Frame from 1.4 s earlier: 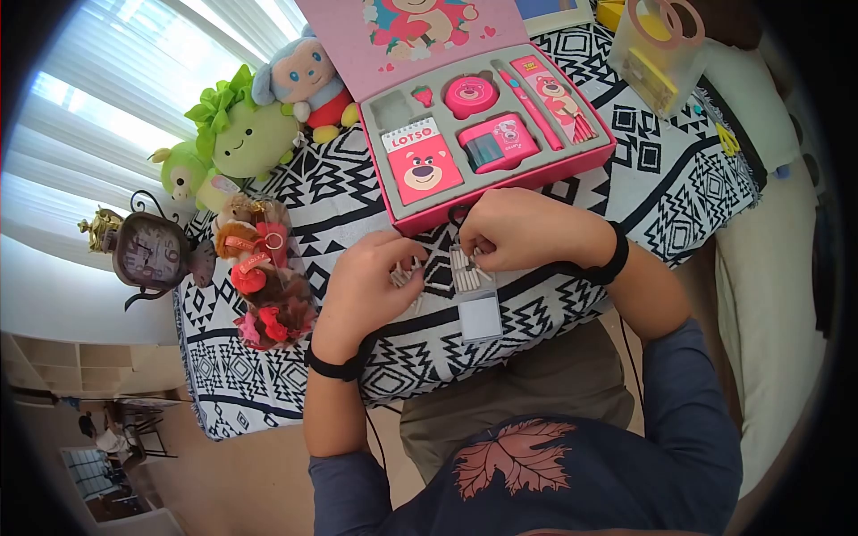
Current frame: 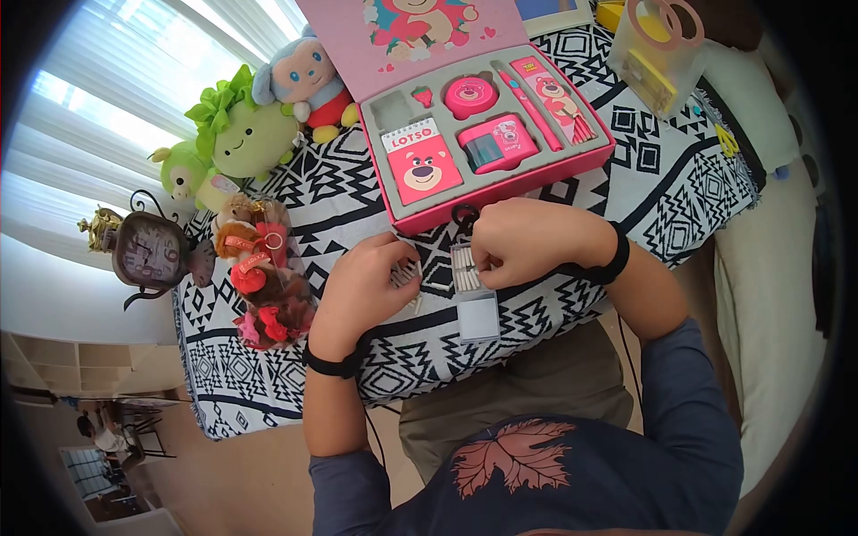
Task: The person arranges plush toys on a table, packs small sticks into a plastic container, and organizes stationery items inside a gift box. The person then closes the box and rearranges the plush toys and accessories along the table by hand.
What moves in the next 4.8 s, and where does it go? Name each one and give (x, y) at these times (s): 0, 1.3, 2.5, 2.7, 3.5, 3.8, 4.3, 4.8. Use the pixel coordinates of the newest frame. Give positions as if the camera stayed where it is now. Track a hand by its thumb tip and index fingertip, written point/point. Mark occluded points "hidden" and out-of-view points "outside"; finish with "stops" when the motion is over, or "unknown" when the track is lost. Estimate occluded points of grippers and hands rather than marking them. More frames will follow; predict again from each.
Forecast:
small white stick: (408, 273) (431, 249) (464, 281) (464, 282) (465, 282) (466, 284) (467, 285) hidden
left hand: (415, 278)/(413, 260) (431, 253)/(423, 242) (458, 286)/(456, 277) (456, 285)/(455, 278) (456, 288)/(454, 281) (457, 290)/(456, 282) (456, 292)/(458, 284) (457, 289)/(462, 277)
right hand: (498, 274)/(499, 270) (448, 266)/(435, 236) (496, 279)/(490, 278) (495, 270)/(485, 271) (491, 271)/(481, 276) (495, 269)/(487, 273) (503, 269)/(497, 276) (496, 268)/(479, 270)

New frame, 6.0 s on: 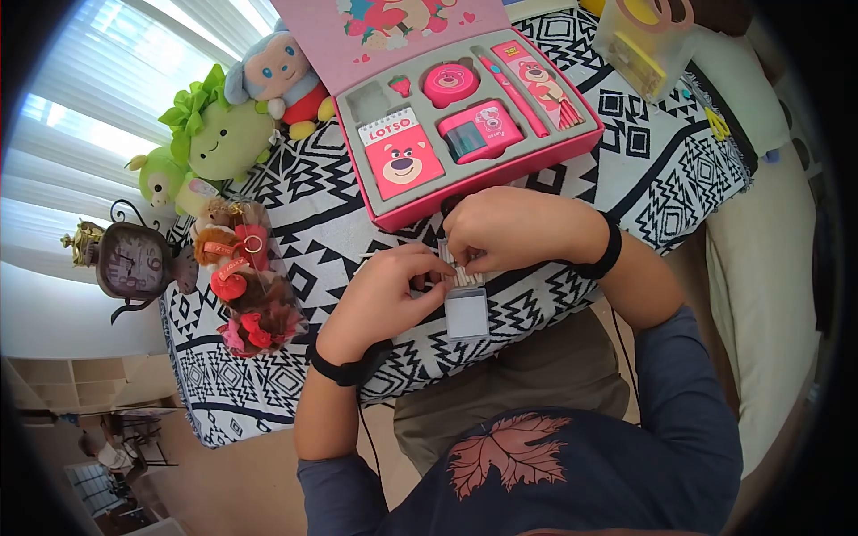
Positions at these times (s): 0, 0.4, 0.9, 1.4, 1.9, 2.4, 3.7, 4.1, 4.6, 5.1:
small white stick: hidden hidden hidden (381, 264) (365, 261) (432, 248) (433, 266) stops
left hand: (443, 289)/(449, 277) (438, 285)/(441, 277) (395, 281)/(392, 260) (386, 270)/(389, 260) (366, 265)/(369, 256) (424, 255)/(417, 245) (432, 270)/(430, 261) (431, 272)/(430, 264) (431, 274)/(440, 260) (433, 277)/(449, 263)
right hand: (481, 269)/(473, 262) (482, 275)/(466, 266) (453, 261)/(449, 254) (449, 258)/(446, 250) (449, 255)/(442, 246) (444, 259)/(440, 249) (469, 251)/(479, 245) (467, 252)/(481, 245) (467, 250)/(477, 241) (481, 245)/(469, 245)

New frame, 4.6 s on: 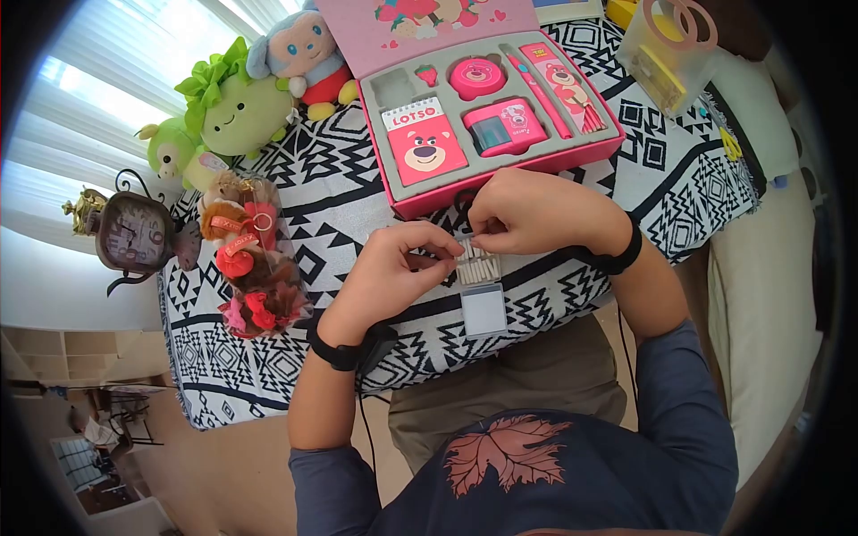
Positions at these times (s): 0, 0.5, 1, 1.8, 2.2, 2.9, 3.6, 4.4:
left hand: (447, 265)/(457, 252) (448, 268)/(465, 255) (444, 266)/(448, 242) (452, 264)/(454, 236) (463, 280)/(454, 245) (462, 282)/(472, 253) stops
right hand: (485, 243)/(496, 236) (498, 239)/(486, 239) (475, 249)/(465, 241) (479, 258)/(475, 248) (496, 249)/(496, 239) stops

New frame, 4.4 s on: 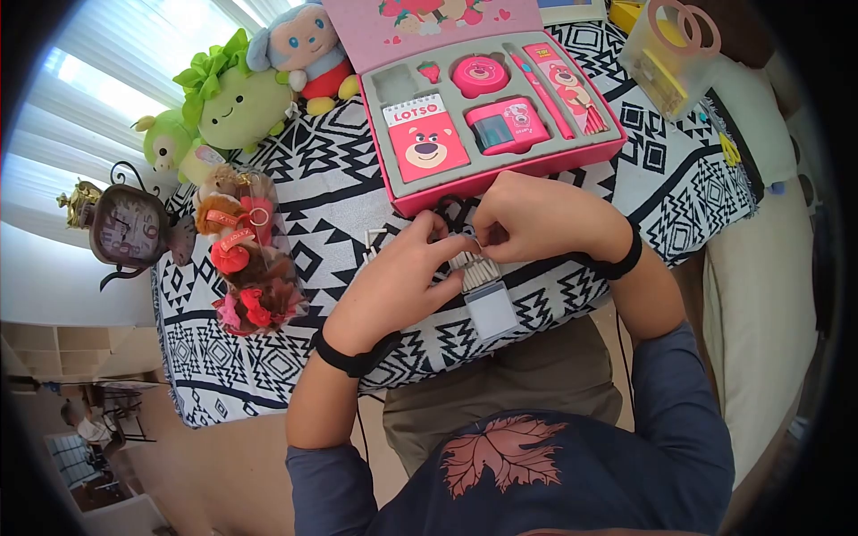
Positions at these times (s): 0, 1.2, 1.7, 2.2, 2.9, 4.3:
small white stick: hidden (397, 275) (403, 276) (457, 285) (468, 273) hidden
left hand: (457, 278)/(472, 250) (399, 286)/(396, 263) (400, 284)/(398, 272) (454, 296)/(448, 286) (461, 284)/(461, 270) (409, 287)/(418, 272)
right hand: (499, 249)/(492, 243) (462, 253)/(460, 242) (449, 282)/(442, 274) (478, 249)/(464, 242) (481, 263)/(474, 259) (462, 263)/(453, 256)

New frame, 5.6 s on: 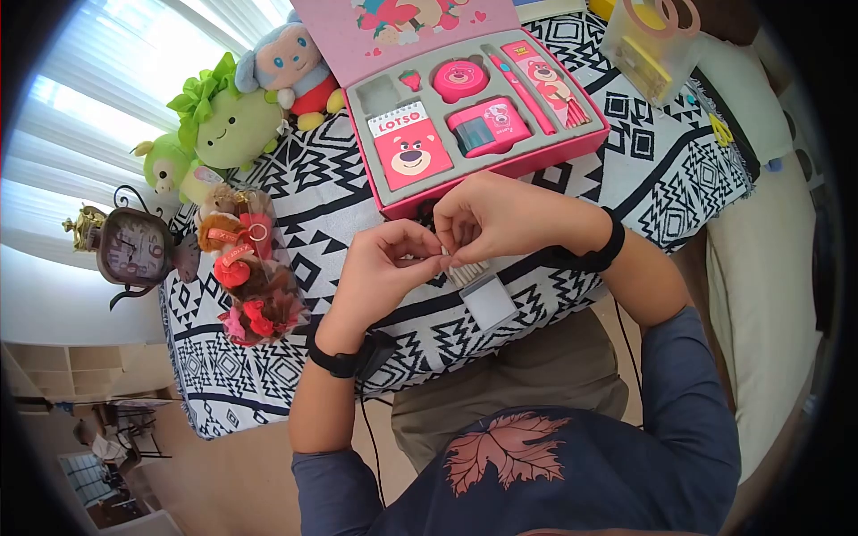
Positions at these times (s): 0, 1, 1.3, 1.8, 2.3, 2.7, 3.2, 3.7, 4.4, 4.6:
small white stick: (445, 253) (460, 269) (462, 274) hidden hidden hidden hidden hidden hidden hidden
small white stick: hidden hidden hidden hidden (400, 267) (398, 269) (392, 258) (440, 251) (466, 268) hidden
left hand: (443, 260)/(436, 250) (453, 283)/(450, 267) (452, 282)/(453, 268) (390, 259)/(386, 244) (400, 274)/(397, 257) (395, 280)/(393, 266) (392, 264)/(387, 255) (440, 255)/(429, 252) (415, 271)/(401, 261) (412, 276)/(407, 267)
right hand: (456, 265)/(456, 250) (477, 263)/(468, 254) (481, 269)/(470, 260) (467, 263)/(463, 255) (450, 253)/(453, 246) (446, 252)/(454, 245) (445, 257)/(451, 249) (448, 250)/(445, 247) (480, 265)/(469, 259) (479, 258)/(471, 257)

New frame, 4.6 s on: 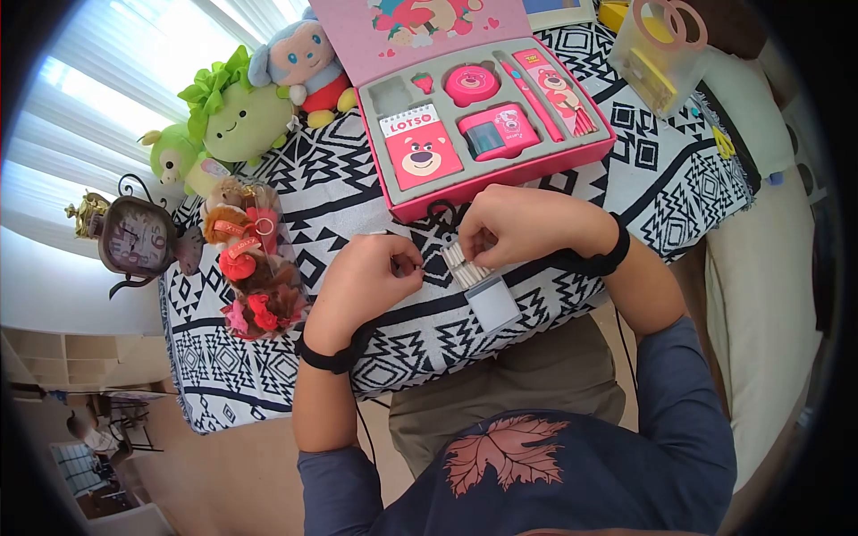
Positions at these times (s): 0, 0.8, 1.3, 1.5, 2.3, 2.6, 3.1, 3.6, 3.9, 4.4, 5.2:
small white stick: (418, 268) (447, 243) hidden hidden hidden hidden hidden hidden hidden hidden hidden
small white stick: hidden (387, 271) (388, 266) (389, 268) (440, 265) (440, 265) (451, 256) hidden hidden hidden hidden
small white stick: hidden hidden hidden hidden hidden hidden hidden (379, 236) (378, 244) (445, 267) hidden
small white stick: hidden hidden hidden hidden hidden hidden hidden (374, 284) (374, 284) (378, 276) (383, 262)
left hand: (418, 275)/(414, 266) (382, 249)/(369, 238) (386, 272)/(384, 261) (385, 275)/(386, 265) (431, 265)/(418, 244) (440, 279)/(428, 257) (450, 270)/(443, 248) (371, 247)/(369, 234) (372, 255)/(369, 246) (443, 272)/(432, 267) (377, 266)/(378, 253)
right hand: (486, 259)/(478, 258) (466, 253)/(444, 237) (483, 260)/(471, 242) (481, 258)/(462, 240) (468, 250)/(450, 239) (474, 257)/(462, 250) (469, 255)/(461, 247) (468, 258)/(460, 255) (466, 249)/(458, 244) (458, 262)/(450, 255) (458, 242)/(459, 237)

